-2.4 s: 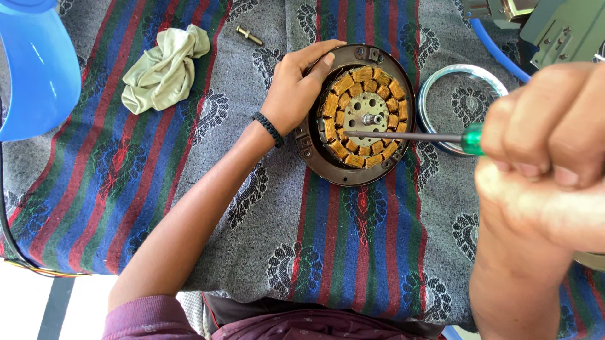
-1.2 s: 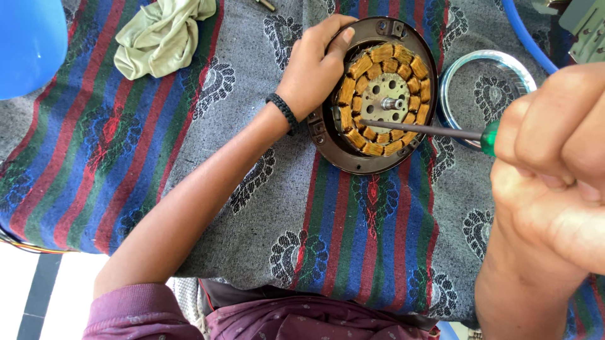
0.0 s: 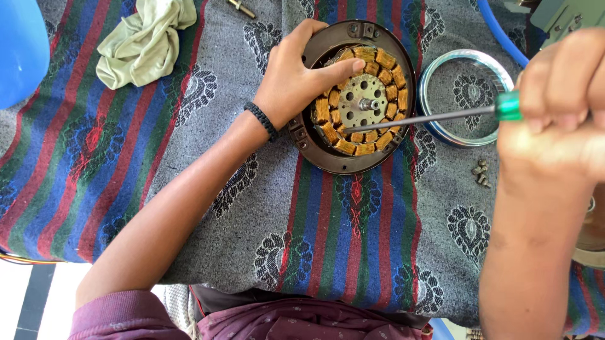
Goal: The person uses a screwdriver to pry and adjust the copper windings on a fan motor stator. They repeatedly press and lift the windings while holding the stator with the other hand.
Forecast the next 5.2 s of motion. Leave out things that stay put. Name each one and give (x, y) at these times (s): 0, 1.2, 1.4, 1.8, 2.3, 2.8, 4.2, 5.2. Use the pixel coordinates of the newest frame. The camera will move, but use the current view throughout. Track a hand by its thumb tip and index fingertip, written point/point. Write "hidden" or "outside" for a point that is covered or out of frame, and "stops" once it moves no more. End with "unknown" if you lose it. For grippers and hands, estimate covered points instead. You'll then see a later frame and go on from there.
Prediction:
green-handled screwdriver: (477, 111) (467, 169) (460, 166) (448, 160) (447, 157) (439, 163) (377, 230) (509, 148)
fan motor stator in brown housing: (354, 98) (359, 101) (358, 101) (356, 99) (355, 100) (356, 99) (365, 94) (376, 99)
left hand: (359, 69)/(333, 37) (360, 74)/(338, 35) (360, 73)/(337, 35) (358, 72)/(338, 38) (358, 72)/(337, 38) (359, 71)/(337, 37) (361, 59)/(333, 30) (355, 78)/(376, 36)
right hand: outside/(599, 122) (532, 254)/(582, 249) (530, 257)/(583, 248) (518, 235)/(570, 237) (493, 228)/(560, 221) (526, 275)/(563, 244) (354, 332)/(386, 320) outside

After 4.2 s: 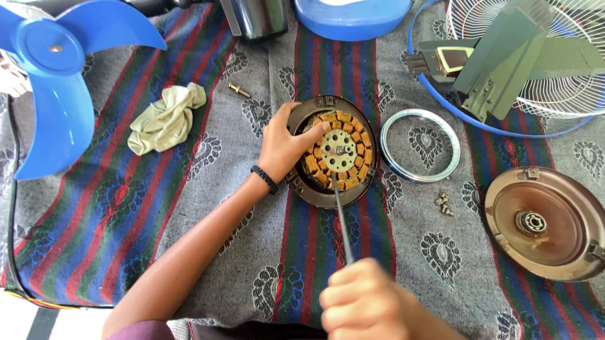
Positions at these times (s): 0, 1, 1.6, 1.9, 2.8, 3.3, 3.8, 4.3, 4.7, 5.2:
green-handled screwdriver: (348, 251) (420, 175) (404, 191) (396, 193) (422, 175) (428, 173) (416, 181) (430, 168) (417, 191) (402, 167)
left hand: (326, 127)/(304, 109) (322, 140)/(332, 111) (320, 131)/(328, 109) (319, 131)/(326, 108) (322, 127)/(325, 105) (314, 147)/(338, 120) (314, 148)/(335, 121) (325, 133)/(324, 115) (323, 138)/(327, 102) (321, 139)/(328, 103)
right hand: outside/(362, 328) (560, 158)/(520, 171) (561, 189)/(511, 213) (536, 199)/(494, 216) (550, 148)/(506, 184) (544, 137)/(511, 169) (533, 150)/(501, 177) (551, 154)/(508, 173) (539, 190)/(496, 201) (513, 164)/(475, 172)

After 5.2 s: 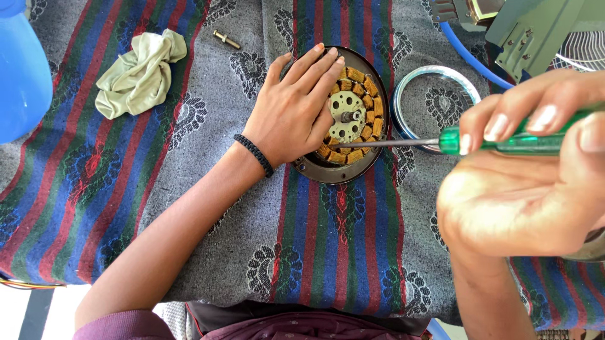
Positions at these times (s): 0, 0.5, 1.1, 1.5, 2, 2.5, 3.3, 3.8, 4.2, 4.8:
green-handled screwdriver: (430, 142) (447, 146) (426, 147) (429, 153) (417, 161) (410, 172) (415, 168) (401, 170) (405, 174) (387, 231)
left hand: (326, 103)/(337, 58) (321, 80)/(327, 57) (326, 89)/(321, 68) (324, 87)/(321, 68) (322, 87)/(318, 69) (322, 87)/(319, 70) (321, 89)/(317, 70) (319, 89)/(316, 71) (317, 87)/(313, 70) (324, 90)/(317, 75)
right hand: (590, 144)/(526, 151) outside/(540, 163) (544, 125)/(518, 152) (555, 130)/(529, 157) (529, 149)/(529, 172) (576, 189)/(521, 203) (523, 177)/(535, 192) (505, 184)/(512, 203) (461, 219)/(488, 216) (432, 328)/(442, 326)

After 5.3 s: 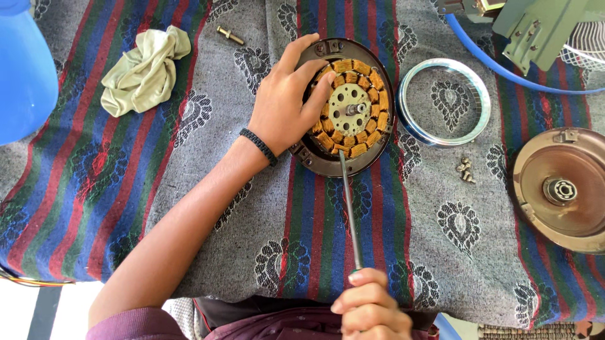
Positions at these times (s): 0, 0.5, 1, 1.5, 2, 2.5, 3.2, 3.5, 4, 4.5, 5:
green-handled screwdriver: (356, 253) (421, 190) (401, 59) (356, 80) (384, 80) (384, 85) (386, 81) (361, 104) (456, 120) (432, 202) (423, 219)
left hand: (330, 80)/(323, 65) (329, 79)/(322, 62) (330, 80)/(323, 63) (330, 75)/(322, 62) (331, 75)/(318, 74) (329, 74)/(315, 73) (329, 76)/(313, 78) (331, 77)/(314, 75) (323, 84)/(331, 45) (339, 104)/(359, 65) (325, 89)/(346, 51)
right hand: (344, 322)/(358, 337) (563, 229)/(526, 259) outside outside outside/(435, 5) (447, 15)/(421, 32) (449, 2)/(421, 22) outside/(397, 4) (550, 125)/(461, 127) (569, 292)/(476, 255) (496, 265)/(454, 268)

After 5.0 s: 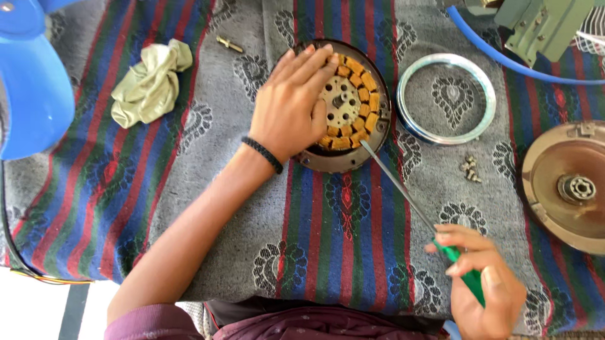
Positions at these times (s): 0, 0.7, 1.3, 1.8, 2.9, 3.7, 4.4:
green-handled screwdriver: (427, 223) (459, 229) (388, 205) (394, 201) stops
fan motor stator in brown housing: (338, 104) (327, 96) (315, 84) (316, 86) (308, 88) (302, 81) (309, 78)
left hand: (315, 96)/(334, 57) (294, 79)/(320, 54) (293, 79)/(294, 50) (319, 118)/(323, 57) (321, 122)/(305, 53) (315, 112)/(310, 92) (313, 105)/(309, 82)
right hand: (501, 273)/(458, 275) (590, 288)/(524, 303) (379, 274)/(386, 261) (380, 152)/(386, 120) (331, 102)/(322, 57) (327, 108)/(322, 88) (381, 201)/(405, 188)

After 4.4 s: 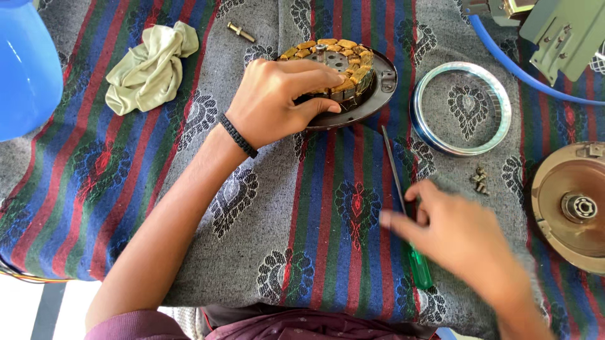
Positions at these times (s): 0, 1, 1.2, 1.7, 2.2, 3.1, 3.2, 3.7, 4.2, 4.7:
green-handled screwdriver: (403, 205) (421, 171) (418, 167) (399, 168) (379, 167) (386, 165) (387, 157) (343, 103) (372, 127) (362, 175)
fan motor stator in brown housing: (336, 77) (337, 81) (338, 80) (333, 80) (331, 81) (331, 84) (330, 83) (322, 79) (326, 82) (327, 82)
left hand: (336, 107)/(335, 81) (335, 104)/(340, 75) (335, 103)/(339, 75) (332, 103)/(336, 77) (332, 104)/(331, 76) (294, 51)/(287, 35) (291, 52)/(290, 43) (287, 51)/(294, 48) (321, 110)/(303, 47) (316, 119)/(293, 49)
right hand: (392, 211)/(417, 199) (447, 224)/(432, 190) (452, 226)/(431, 189) (426, 230)/(408, 187) (402, 217)/(394, 182) (399, 214)/(404, 187) (396, 199)/(408, 183) (362, 101)/(393, 106) (372, 142)/(399, 135) (393, 237)/(375, 176)

